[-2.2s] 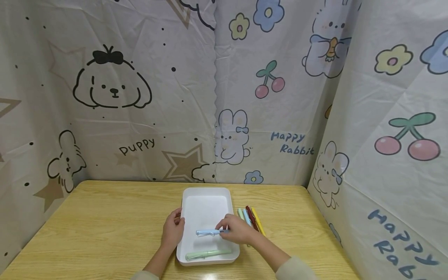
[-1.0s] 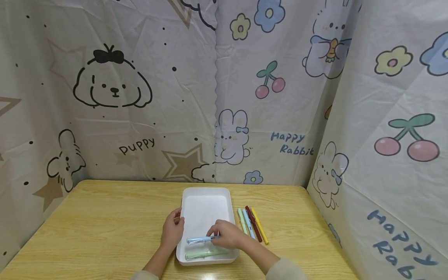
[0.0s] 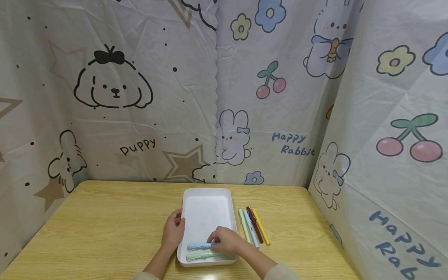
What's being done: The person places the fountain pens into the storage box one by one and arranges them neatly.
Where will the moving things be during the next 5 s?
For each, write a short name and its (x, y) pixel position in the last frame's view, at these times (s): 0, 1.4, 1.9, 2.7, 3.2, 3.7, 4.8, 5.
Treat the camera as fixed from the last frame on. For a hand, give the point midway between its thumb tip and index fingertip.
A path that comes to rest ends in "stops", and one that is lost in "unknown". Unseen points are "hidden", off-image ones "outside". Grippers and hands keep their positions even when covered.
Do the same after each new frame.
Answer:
right hand: (211, 243) (210, 245) (211, 241) (217, 227) (224, 220) (233, 215) (251, 211) (253, 212)

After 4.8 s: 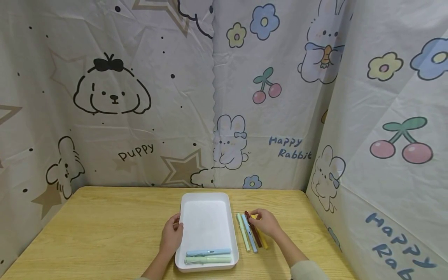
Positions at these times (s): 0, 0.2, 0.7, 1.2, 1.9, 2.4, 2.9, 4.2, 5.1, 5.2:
yellow fountain pen: (262, 236) (262, 236) (262, 236) (262, 236) (260, 228) (257, 225) (260, 225) (263, 222) (260, 224) (260, 224)
right hand: (249, 215) (251, 216) (254, 217) (256, 219) (255, 220) (255, 221) (256, 222) (259, 219) (256, 218) (256, 218)

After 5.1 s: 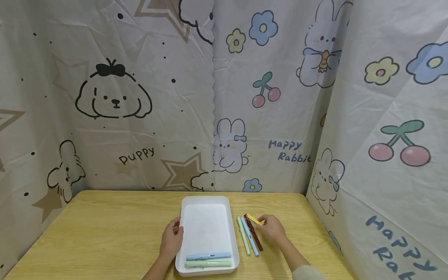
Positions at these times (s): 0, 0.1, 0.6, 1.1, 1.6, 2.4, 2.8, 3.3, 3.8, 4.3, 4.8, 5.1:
yellow fountain pen: (260, 223) (260, 223) (258, 223) (255, 223) (252, 224) (247, 223) (244, 225) (237, 226) (233, 227) (228, 229) (223, 231) (220, 233)
right hand: (256, 221) (256, 221) (254, 221) (251, 222) (248, 223) (244, 223) (241, 224) (235, 226) (231, 226) (227, 228) (221, 230) (218, 231)

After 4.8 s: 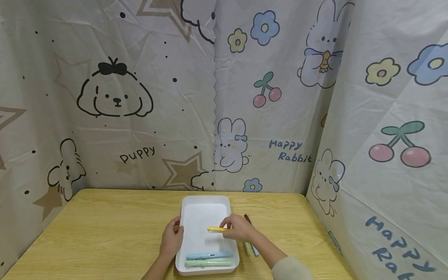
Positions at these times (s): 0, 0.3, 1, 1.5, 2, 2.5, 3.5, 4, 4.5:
yellow fountain pen: (223, 230) (220, 232) (213, 234) (209, 235) (206, 237) (205, 239) (207, 245) stops
right hand: (222, 229) (219, 230) (213, 233) (208, 235) (206, 236) (205, 238) (207, 243) stops

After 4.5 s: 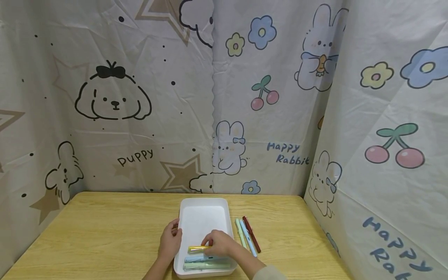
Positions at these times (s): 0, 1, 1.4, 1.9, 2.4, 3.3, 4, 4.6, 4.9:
right hand: (204, 247) (203, 249) (203, 249) (203, 249) (202, 249) (208, 237) (218, 225) (230, 218) (237, 217)

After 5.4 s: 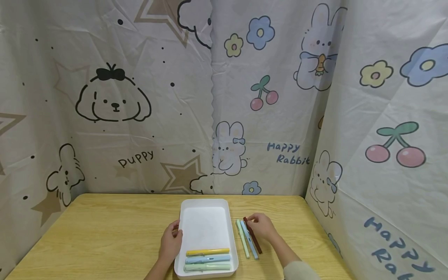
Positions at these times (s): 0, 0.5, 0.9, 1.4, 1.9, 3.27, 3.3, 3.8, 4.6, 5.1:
dark red fountain pen: (253, 236) (253, 236) (253, 236) (252, 235) (252, 235) (250, 229) (250, 229) (251, 227) (246, 227) (240, 225)
right hand: (247, 219) (251, 223) (250, 225) (250, 226) (251, 228) (252, 228) (252, 228) (254, 228) (250, 226) (247, 226)

